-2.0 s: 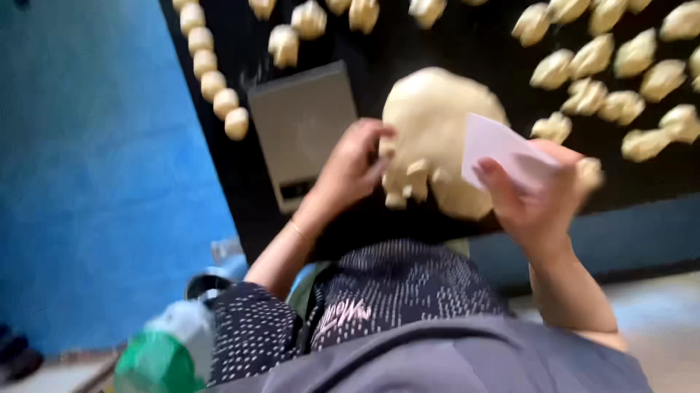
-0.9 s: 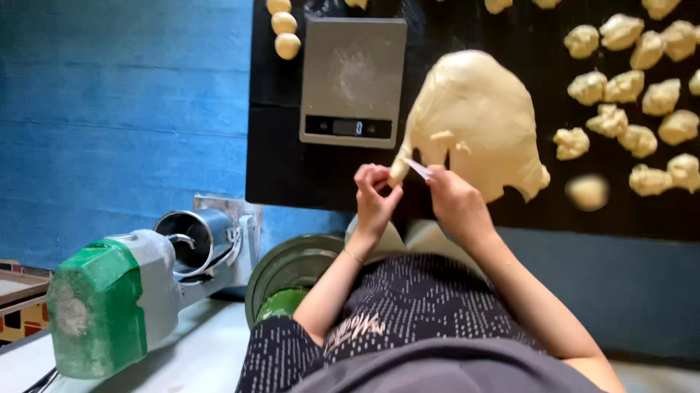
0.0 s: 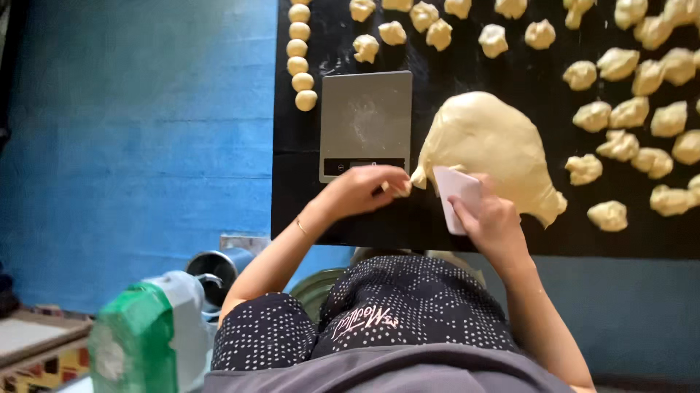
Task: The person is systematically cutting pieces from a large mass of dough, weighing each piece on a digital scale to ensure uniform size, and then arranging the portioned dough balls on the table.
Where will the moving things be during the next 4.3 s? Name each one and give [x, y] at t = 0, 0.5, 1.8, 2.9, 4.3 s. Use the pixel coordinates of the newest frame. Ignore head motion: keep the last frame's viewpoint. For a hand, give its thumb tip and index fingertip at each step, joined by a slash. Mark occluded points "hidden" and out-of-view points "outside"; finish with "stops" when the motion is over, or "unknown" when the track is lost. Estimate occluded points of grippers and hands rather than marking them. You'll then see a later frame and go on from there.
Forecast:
white plastic dough scraper: [457, 198] [410, 207] [483, 226] [434, 196] [466, 207]
small lumpy dough portion: [398, 188] hidden [367, 118] stops
left hand: [395, 192]/[407, 181] [404, 230]/[412, 227] [437, 182]/[448, 174] [416, 210]/[399, 205] [428, 201]/[431, 184]
right hand: [449, 206]/[470, 189] [420, 213]/[417, 203] [479, 232]/[482, 220] [436, 208]/[446, 188] [459, 212]/[476, 191]

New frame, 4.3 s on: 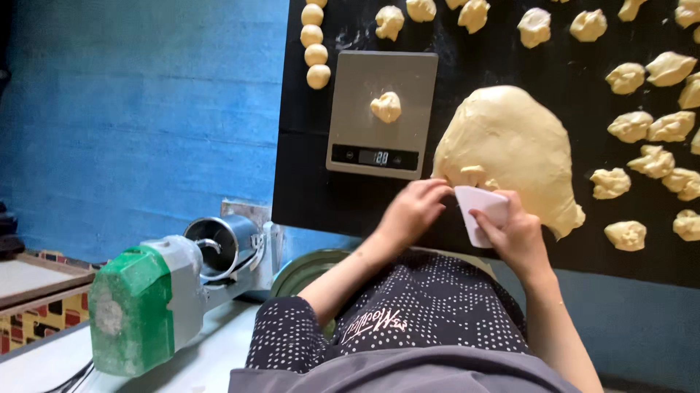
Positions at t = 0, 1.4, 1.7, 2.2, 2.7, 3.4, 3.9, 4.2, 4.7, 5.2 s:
white plastic dough scraper: [481, 214] [467, 232] [486, 226] [484, 210] [515, 224] [460, 192] [459, 217] [443, 192] [450, 212] [498, 207]
left hand: [441, 201]/[447, 186] [416, 200]/[401, 188] [380, 121]/[379, 112] [373, 120]/[385, 89] [456, 222]/[457, 222] [444, 207]/[450, 199] [439, 200]/[443, 197] [437, 202]/[441, 200] [431, 201]/[434, 195] [382, 123]/[364, 102]
right hand: [473, 219]/[494, 198] [461, 230]/[474, 210] [480, 229]/[494, 205] [476, 214]/[494, 190] [507, 224]/[526, 205] [463, 207]/[463, 192] [456, 217]/[471, 203] [451, 207]/[450, 194] [445, 214]/[464, 195] [487, 204]/[513, 194]

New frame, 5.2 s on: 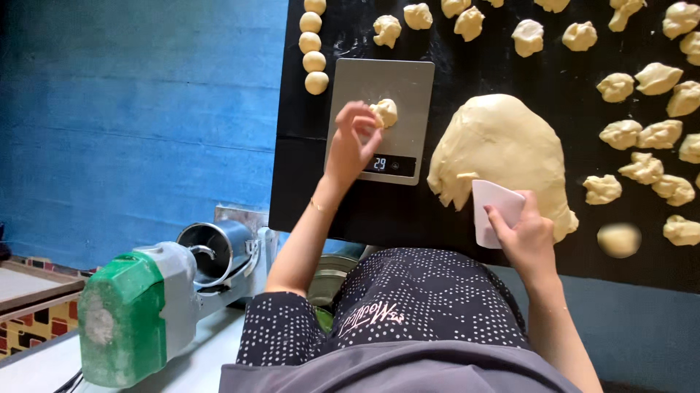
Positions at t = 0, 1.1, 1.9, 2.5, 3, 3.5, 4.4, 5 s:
white plastic dough scraper: [497, 213] [506, 209] [521, 213] [544, 212] [559, 192] [596, 211] [583, 250] [508, 218]
small lumpy dough portion: [384, 112] [384, 112] [399, 79] [492, 61] stops
left hand: [381, 130]/[364, 109] [372, 125]/[370, 104] [394, 86]/[408, 65] [491, 71]/[520, 33] [452, 203]/[464, 186] [473, 248]/[473, 227] [491, 248]/[471, 229] [486, 249]/[472, 231]
right hand: [486, 210]/[511, 199] [499, 206]/[519, 198] [511, 209]/[534, 206] [538, 207]/[560, 200] [556, 206]/[562, 194] [595, 228]/[608, 220] [610, 264]/[606, 260] [522, 232]/[518, 222]

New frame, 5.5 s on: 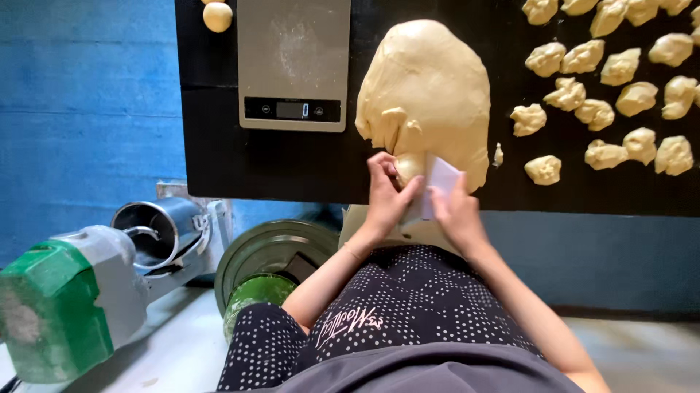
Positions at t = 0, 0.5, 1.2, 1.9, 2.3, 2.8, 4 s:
white plastic dough scraper: [440, 186] [405, 139] [402, 164] [367, 173] [345, 163] [374, 197] [391, 177]
small cut dough portion: hidden [398, 177] [367, 191] [352, 178] [340, 175] [277, 150] [292, 56]
short dough strip: hidden hidden [386, 178] [378, 165] [363, 162] stops
left hand: [420, 180]/[389, 162] [403, 197]/[366, 177] [375, 200]/[354, 171] [347, 189]/[345, 174] [344, 191]/[340, 174] [283, 156]/[282, 130] [354, 167]/[362, 143]
right hand: [430, 192]/[455, 176] [411, 159]/[420, 133] [411, 172]/[417, 150] [375, 195]/[386, 172] [361, 184]/[360, 158] [381, 206]/[394, 178] [383, 183]/[402, 178]

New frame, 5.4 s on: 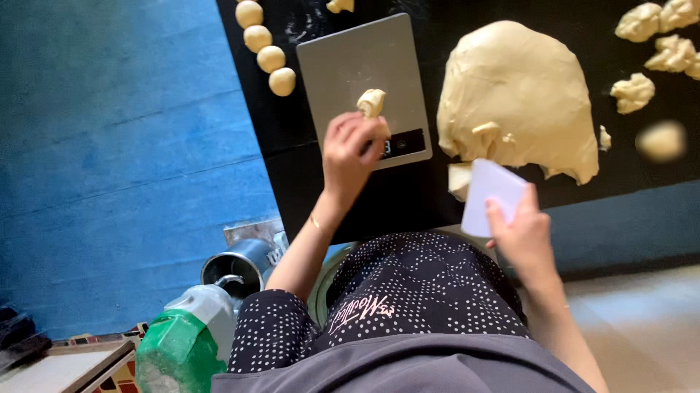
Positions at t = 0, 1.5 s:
white plastic dough scraper: [493, 199] [531, 180]
left hand: [384, 131]/[385, 130] [360, 112]/[358, 94]
right hand: [486, 203]/[504, 199] [526, 183]/[547, 170]

